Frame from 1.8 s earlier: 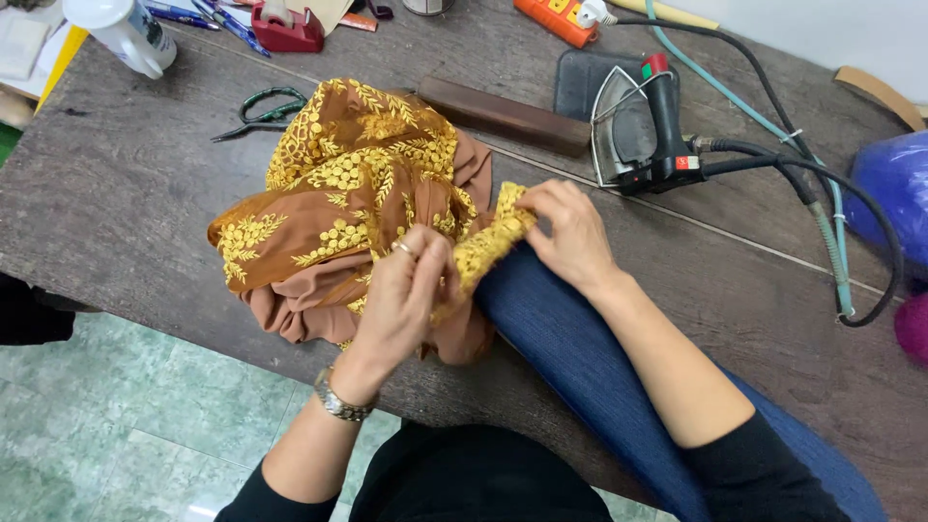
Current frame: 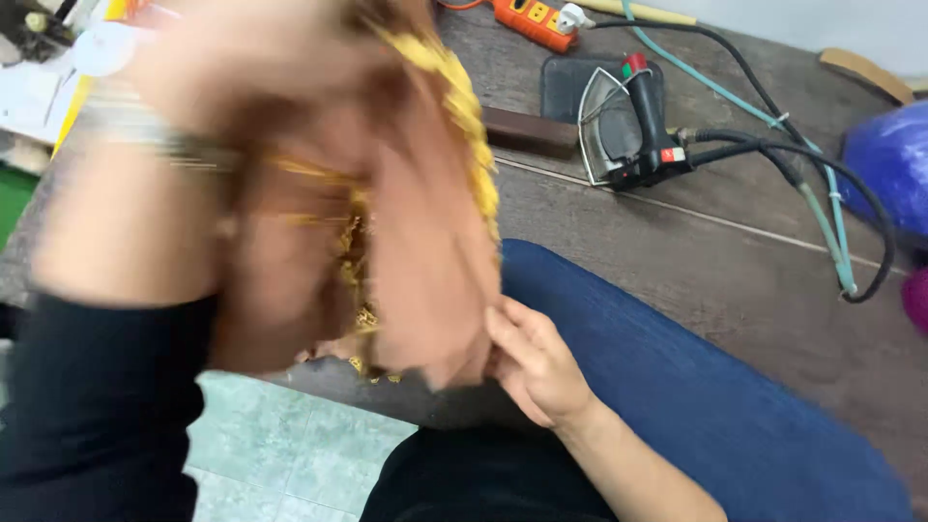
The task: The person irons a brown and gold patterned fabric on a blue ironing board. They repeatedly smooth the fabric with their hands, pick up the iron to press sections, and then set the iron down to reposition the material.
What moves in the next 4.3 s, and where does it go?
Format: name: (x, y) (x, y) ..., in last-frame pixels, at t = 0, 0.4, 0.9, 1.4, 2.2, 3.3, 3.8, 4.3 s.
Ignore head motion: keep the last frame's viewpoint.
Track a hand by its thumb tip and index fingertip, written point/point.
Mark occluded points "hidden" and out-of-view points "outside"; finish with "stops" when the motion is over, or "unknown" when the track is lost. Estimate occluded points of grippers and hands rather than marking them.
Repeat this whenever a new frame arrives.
brown fabric with gold embroidery: (362, 203) (437, 236) (417, 237) (413, 238) (412, 225) (413, 244) stops
left hand: (376, 65)/(418, 63) (629, 196)/(622, 197) (562, 254)/(582, 204) (502, 241)/(484, 238) (477, 308)/(469, 313) (507, 296)/(501, 304) (521, 267)/(532, 251) (559, 319)/(552, 317)
right hand: (487, 317)/(458, 302) (556, 380)/(544, 369) (664, 306)/(672, 287) (575, 237)/(584, 246) (600, 175)/(596, 173) (638, 233)/(635, 245) (642, 238)/(639, 248) (629, 248)/(632, 252)

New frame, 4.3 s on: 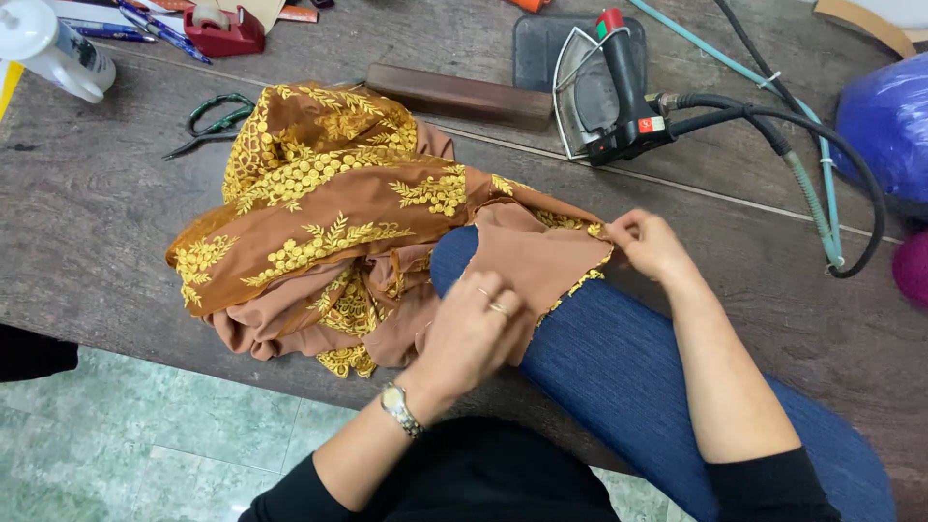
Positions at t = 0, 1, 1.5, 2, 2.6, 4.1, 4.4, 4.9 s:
left hand: (524, 314)/(516, 312) (544, 312)/(518, 299) (521, 297)/(514, 297) (516, 302)/(514, 304) (504, 292)/(503, 300) (535, 325)/(531, 321) (529, 346)/(531, 327) (448, 313)/(447, 327)
right hand: (607, 227)/(611, 231) (534, 296)/(536, 296) (547, 324)/(536, 319) (552, 320)/(545, 316) (533, 282)/(514, 280) (561, 298)/(549, 295) (554, 314)/(531, 308) (545, 313)/(530, 324)

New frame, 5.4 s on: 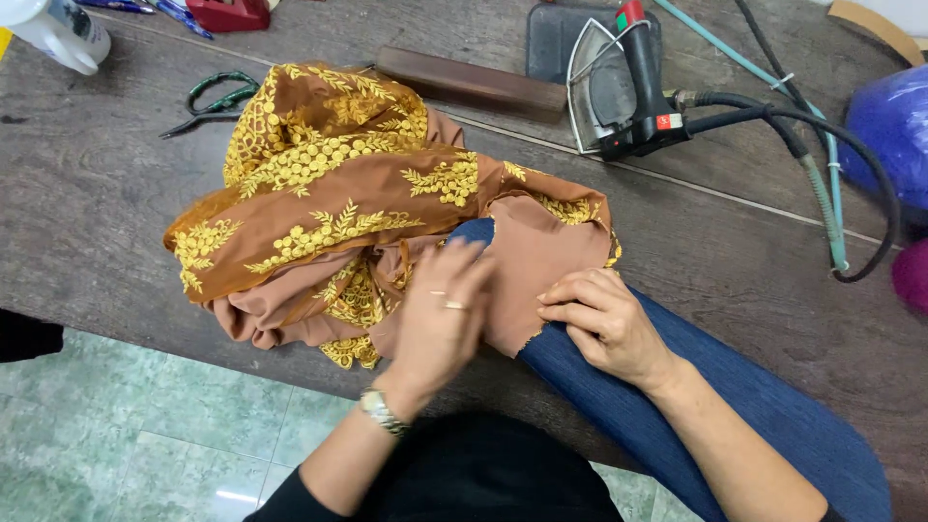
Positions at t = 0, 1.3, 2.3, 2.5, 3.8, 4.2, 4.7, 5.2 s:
steam iron: (621, 90) (621, 90) (621, 90) (621, 90) (685, 105) (650, 239) (550, 282) (600, 346)
left hand: (484, 298)/(493, 261) (554, 336)/(572, 283) (549, 350)/(559, 298) (550, 348)/(559, 297) (543, 354)/(550, 310) (539, 366)/(532, 327) (432, 310)/(431, 292) (444, 303)/(447, 313)
right hand: (563, 313)/(545, 319) (631, 270)/(617, 249) (515, 265)/(494, 251) (515, 267)/(496, 253) (696, 28)/(701, 76) (654, 181)/(687, 217) (529, 255)/(574, 244) (591, 337)/(622, 321)

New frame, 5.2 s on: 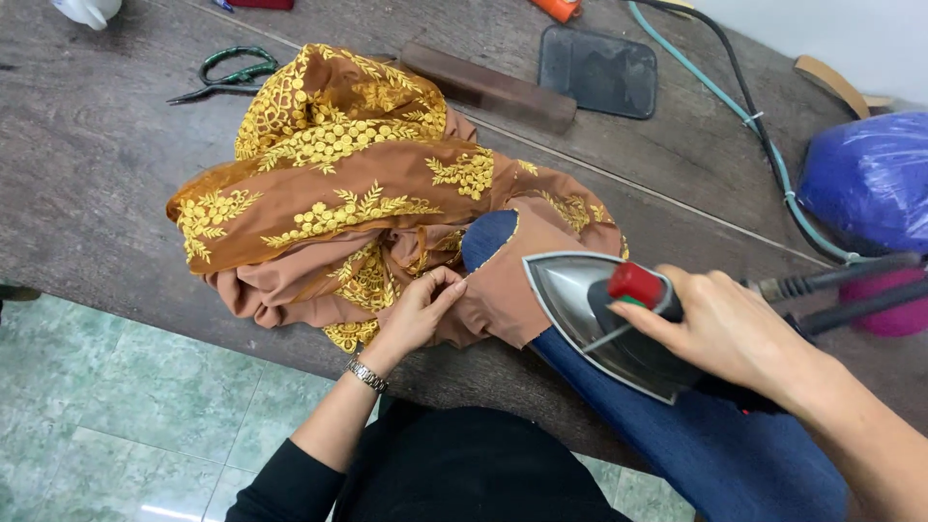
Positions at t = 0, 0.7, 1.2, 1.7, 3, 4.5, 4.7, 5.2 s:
steam iron: (624, 322) (697, 378) (542, 283) (522, 247) (745, 391) (620, 93) stops
dark wooden block: (487, 86) (487, 86) (487, 86) (487, 86) (552, 211) (143, 147) (145, 157) (131, 183)
left hand: (463, 283)/(464, 294) (454, 290)/(455, 296) (448, 289)/(445, 297) (398, 176)/(400, 177) (495, 212)/(558, 167) (159, 194)/(108, 176) (152, 191)/(102, 168) (476, 239)/(484, 209)
right hand: (618, 313)/(641, 302) (714, 350)/(741, 380) (528, 257)/(572, 247) (503, 229)/(550, 227) (779, 353)/(777, 366) (620, 131)/(627, 127) (599, 214)/(605, 218) (603, 184)/(602, 167)

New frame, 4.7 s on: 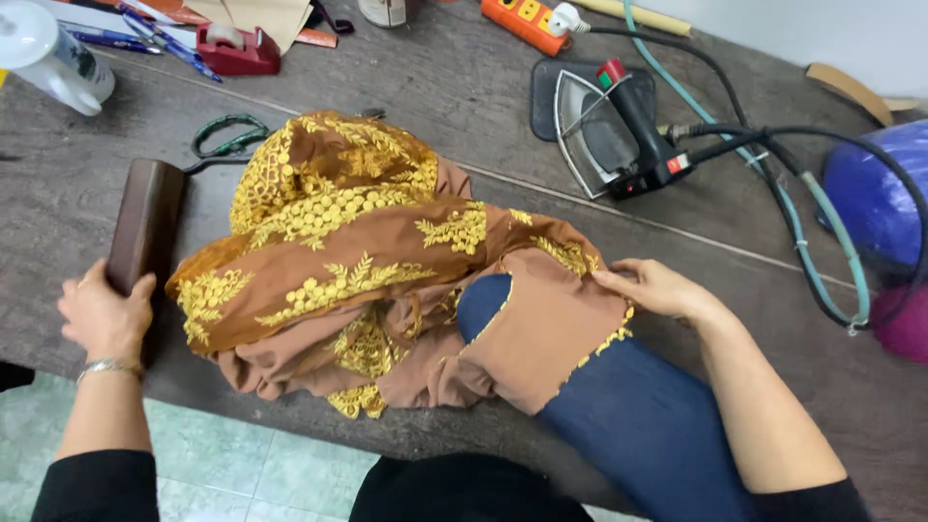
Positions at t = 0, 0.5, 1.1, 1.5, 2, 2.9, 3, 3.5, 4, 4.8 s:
brown fabric with gold embroidery: (384, 264) (383, 263) (332, 268) (335, 274) (340, 273) (345, 286) (345, 287) (328, 283) (370, 258) (376, 262)
dark wooden block: (142, 246) (126, 279) stops
left hand: (151, 278)/(102, 261) (458, 340)/(465, 306) (399, 316)/(429, 290) (339, 340)/(412, 309) (394, 354)/(402, 330) (387, 463)/(396, 450) (399, 469)/(407, 456) (77, 500)/(113, 443) (344, 377)/(354, 360) (334, 356)/(322, 316)
right hand: (595, 276)/(604, 272) (595, 253)/(594, 233) outside/(256, 511) (416, 338)/(415, 349) (388, 391)/(402, 362) (492, 324)/(489, 331) (476, 289)/(469, 292) (462, 187)/(432, 185) (516, 143)/(508, 121) (516, 158)/(506, 142)

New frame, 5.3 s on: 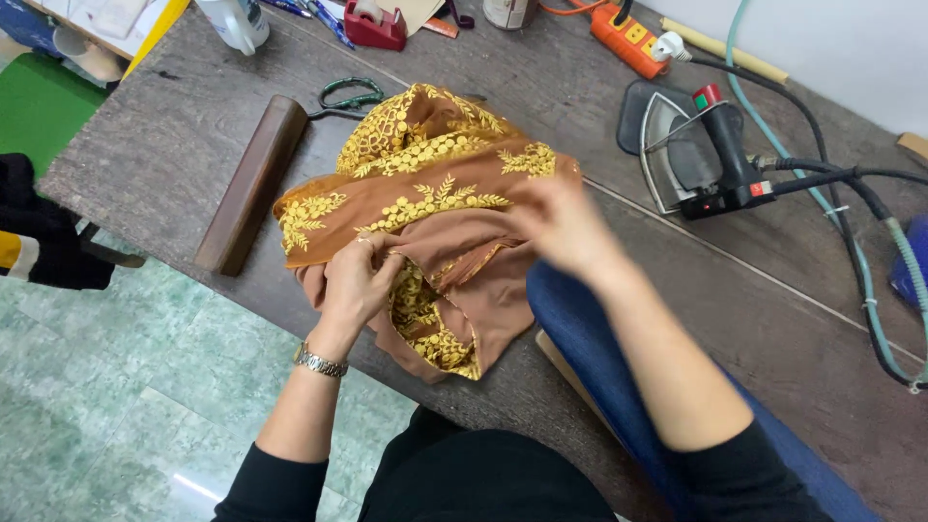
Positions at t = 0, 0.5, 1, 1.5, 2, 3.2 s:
left hand: (401, 256)/(410, 244) (447, 261)/(450, 241) (458, 257)/(459, 248) (436, 252)/(438, 241) (467, 320)/(451, 307) (500, 230)/(520, 205)
right hand: (510, 216)/(503, 195) (486, 263)/(482, 254) (502, 277)/(513, 276) (557, 217)/(543, 213) (570, 195)/(556, 190) (537, 191)/(574, 217)

